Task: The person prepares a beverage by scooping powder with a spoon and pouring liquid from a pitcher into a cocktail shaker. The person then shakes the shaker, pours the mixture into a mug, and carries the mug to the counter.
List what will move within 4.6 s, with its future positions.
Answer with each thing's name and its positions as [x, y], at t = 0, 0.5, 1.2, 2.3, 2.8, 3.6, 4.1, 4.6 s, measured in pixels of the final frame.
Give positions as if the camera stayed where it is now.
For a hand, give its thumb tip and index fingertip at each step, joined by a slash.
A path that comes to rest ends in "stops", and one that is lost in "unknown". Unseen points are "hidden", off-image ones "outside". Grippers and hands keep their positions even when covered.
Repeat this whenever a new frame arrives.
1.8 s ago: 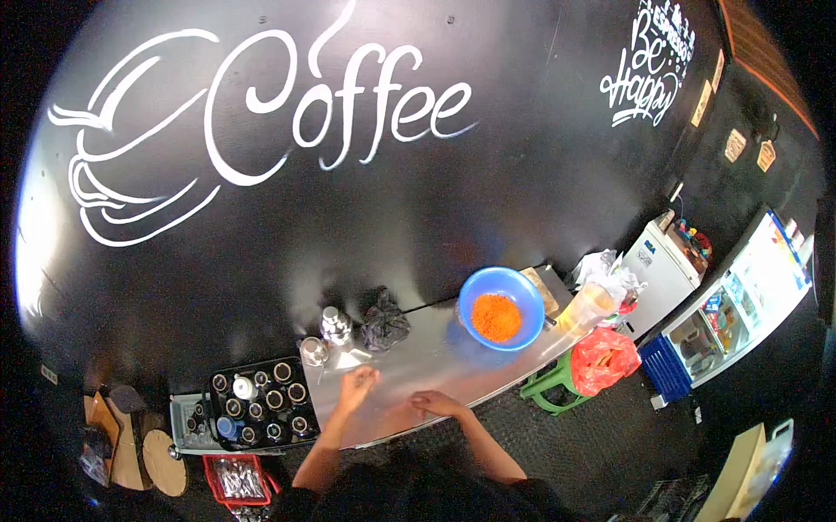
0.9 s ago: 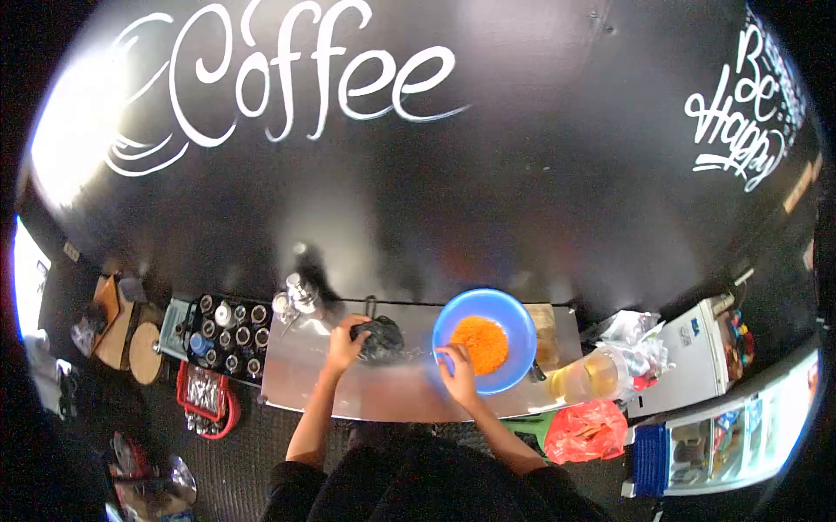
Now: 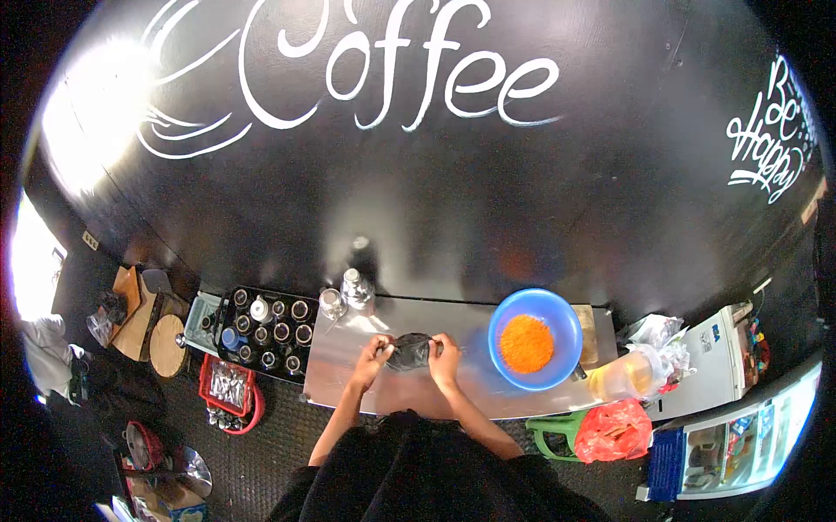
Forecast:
left hand: [394, 348]/[391, 342] [395, 347]/[394, 341] [397, 337]/[390, 337] [394, 362]/[405, 352] [393, 356]/[396, 347] [373, 340]/[374, 336] [390, 343]/[390, 340] [402, 345]/[401, 342]
right hand: [430, 339]/[434, 338] [424, 331]/[429, 331] [449, 329]/[447, 330] [429, 363]/[430, 346] [437, 351]/[438, 351] [454, 340]/[455, 336] [447, 350]/[449, 341] [446, 347]/[448, 343]

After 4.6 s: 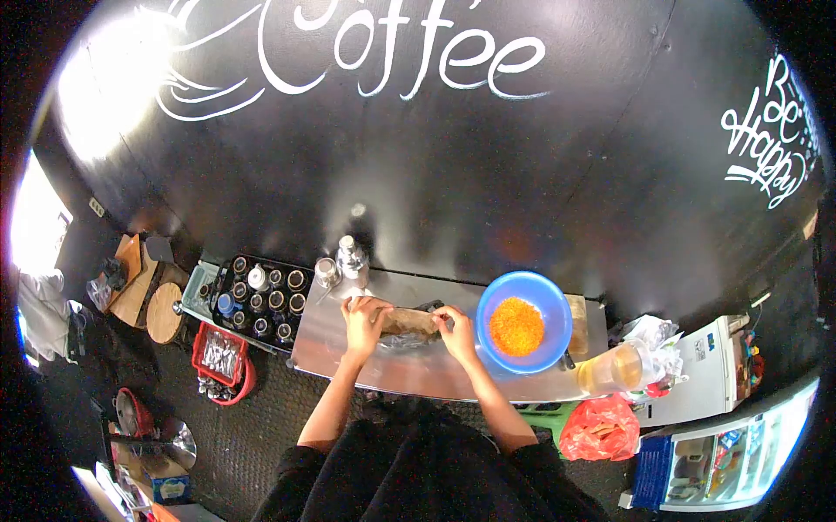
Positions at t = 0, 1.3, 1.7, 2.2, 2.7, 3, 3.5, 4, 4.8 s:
left hand: [389, 310]/[389, 308] [350, 321]/[373, 316] [334, 336]/[339, 332] [256, 403]/[254, 392] [178, 447]/[183, 438] [154, 467]/[159, 459] outside unknown
right hand: [433, 317]/[435, 313] [440, 334]/[444, 311] [431, 347]/[441, 316] [379, 376]/[397, 346] [220, 426]/[210, 398] [172, 439]/[159, 422] [145, 511]/[136, 504] unknown

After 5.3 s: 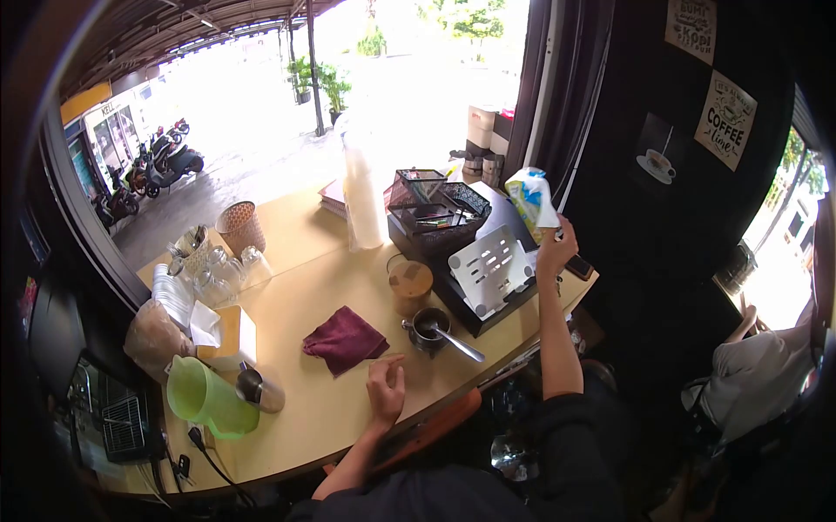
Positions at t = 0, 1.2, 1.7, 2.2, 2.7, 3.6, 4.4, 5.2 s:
colorful tissue pack: [532, 201] [455, 481] outside hidden hidden hidden hidden hidden
left hand: [401, 370]/[400, 360] [399, 424]/[405, 401] outside unknown
right hand: [553, 221]/[556, 215] [507, 449]/[513, 436] outside unknown

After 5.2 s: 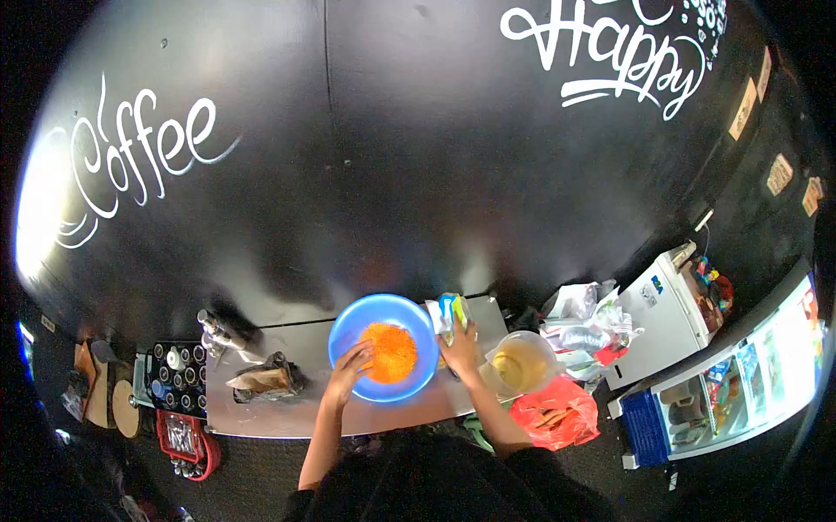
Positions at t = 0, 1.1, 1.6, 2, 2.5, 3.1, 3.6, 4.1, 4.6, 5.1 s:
blue bowl of grated carrot: [384, 347] [382, 346] [383, 345] [379, 346] [368, 353] [341, 360] [341, 360] [341, 360] [366, 347] [388, 345]
clear plastic pitcher: [520, 364] [503, 371] [468, 381] [448, 391] [424, 409] [377, 421] [328, 420] [311, 411] [312, 408] [322, 393]
left hand: [368, 353]/[370, 342] [355, 376]/[340, 366] [359, 371]/[349, 363] [352, 373]/[344, 371] [340, 380]/[356, 378] [330, 418]/[352, 412] [277, 420]/[305, 409] [284, 418]/[294, 408] [285, 421]/[293, 407] [293, 405]/[300, 391]
right hand: [438, 336]/[456, 313] [531, 344]/[530, 350] [492, 354]/[495, 361] [468, 365]/[473, 368] [445, 388]/[453, 394] [391, 402]/[404, 410] [339, 397]/[353, 403] [338, 383]/[349, 384] [401, 369]/[403, 365] [418, 376]/[418, 372]

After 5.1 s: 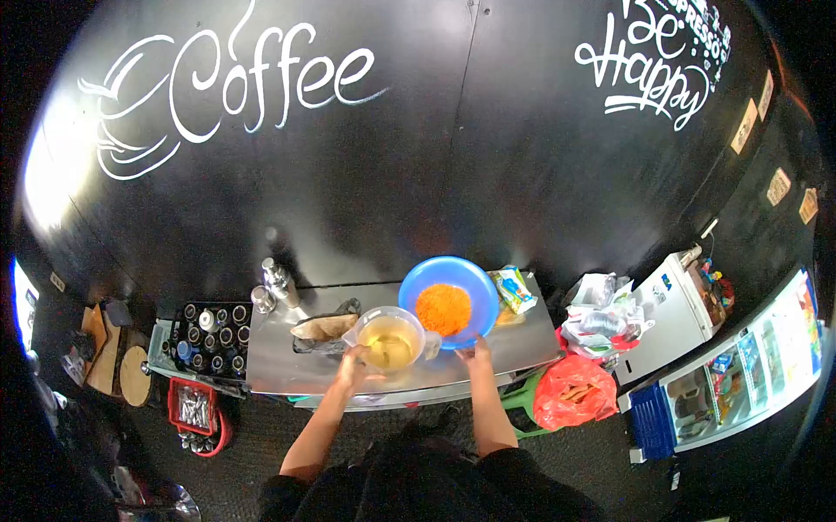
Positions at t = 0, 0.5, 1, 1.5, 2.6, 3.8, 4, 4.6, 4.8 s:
steel cocktail shaker cup: [281, 286] [281, 286] [281, 286] [281, 286] [252, 300] [283, 351] [291, 345] [267, 343] [272, 345]
steel cocktail shaker lid: [273, 270] [273, 270] [273, 270] [273, 270] [255, 269] [278, 289] [285, 284] [320, 286] [312, 278]
left hand: [364, 349]/[365, 340] [358, 338]/[364, 337] [285, 361]/[294, 358] [267, 344]/[277, 342] [227, 317]/[225, 298] [269, 368]/[293, 332] [275, 374]/[292, 327] [275, 358]/[259, 334] [276, 359]/[266, 337]
right hand: [474, 332]/[471, 331] [462, 327]/[461, 319] [426, 316]/[424, 315] [306, 292]/[304, 285] [240, 286]/[264, 270] [283, 328]/[269, 277] [287, 317]/[280, 272] [308, 283]/[315, 288] [302, 279]/[309, 283]

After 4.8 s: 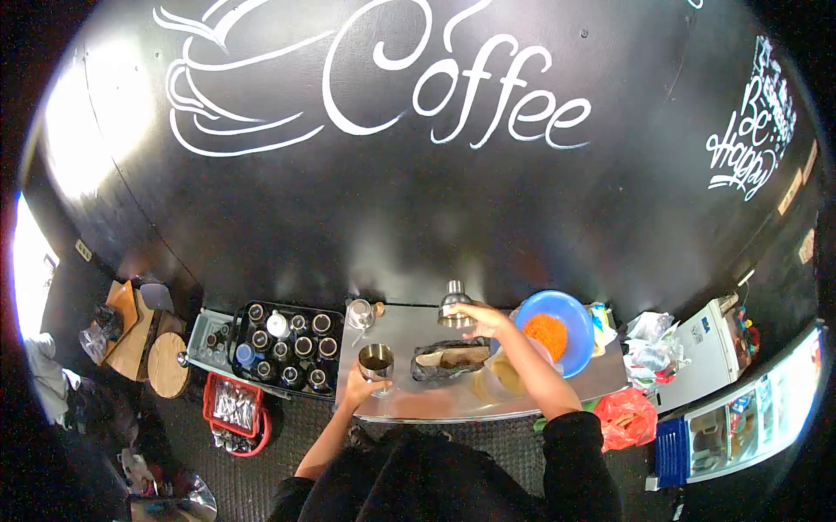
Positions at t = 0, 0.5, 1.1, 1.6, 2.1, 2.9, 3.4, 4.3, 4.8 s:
black plastic bag of powder: [449, 359] [449, 359] [449, 359] [441, 362] [431, 342] [420, 309] stops
steel cocktail shaker cup: [376, 365] [377, 365] [385, 357] [384, 361] [383, 365] [396, 370] stops
steel cocktail shaker lid: [456, 307] [456, 324] [461, 325] [457, 321] [426, 271] [444, 338] [447, 350] [450, 349] [463, 343]
metal spoon: [367, 325] [367, 325] [367, 325] [367, 325] [367, 325] [367, 325] [367, 325] [369, 325] [380, 335]
left hand: [390, 384]/[373, 358] [390, 386]/[376, 360] [399, 377]/[380, 350] [396, 383]/[381, 348] [396, 387]/[382, 355] [405, 391]/[387, 362] [383, 384]/[382, 361] [369, 346]/[365, 340] [371, 343]/[371, 342]
right hand: [448, 308]/[447, 311] [456, 349]/[463, 317] [456, 348]/[466, 324] [452, 347]/[460, 323] [410, 296]/[432, 263] [430, 344]/[447, 335] [433, 357]/[463, 347] [439, 370]/[461, 351] [441, 377]/[462, 353]

